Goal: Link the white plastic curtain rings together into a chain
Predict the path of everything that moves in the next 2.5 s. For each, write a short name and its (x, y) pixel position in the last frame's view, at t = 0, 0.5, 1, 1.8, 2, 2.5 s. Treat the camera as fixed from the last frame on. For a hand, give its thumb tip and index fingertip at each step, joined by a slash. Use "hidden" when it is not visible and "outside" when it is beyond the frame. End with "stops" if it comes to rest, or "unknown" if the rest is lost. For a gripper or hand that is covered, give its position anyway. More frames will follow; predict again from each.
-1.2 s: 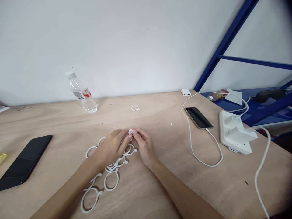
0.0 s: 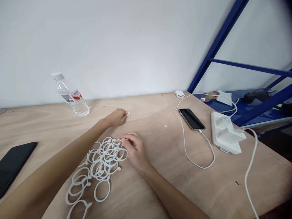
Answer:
white plastic curtain ring: (127, 114) (116, 140) (114, 141) (114, 143) (112, 146) (115, 148)
left hand: (128, 115)/(126, 117) (116, 142)/(121, 137) (112, 136)/(114, 134) (119, 144)/(122, 137) (119, 146)/(126, 143) (120, 146)/(120, 152)
right hand: (123, 139)/(118, 139) (123, 137)/(119, 137) (120, 141)/(116, 145) (120, 139)/(117, 144) (120, 140)/(117, 146) (120, 142)/(120, 153)

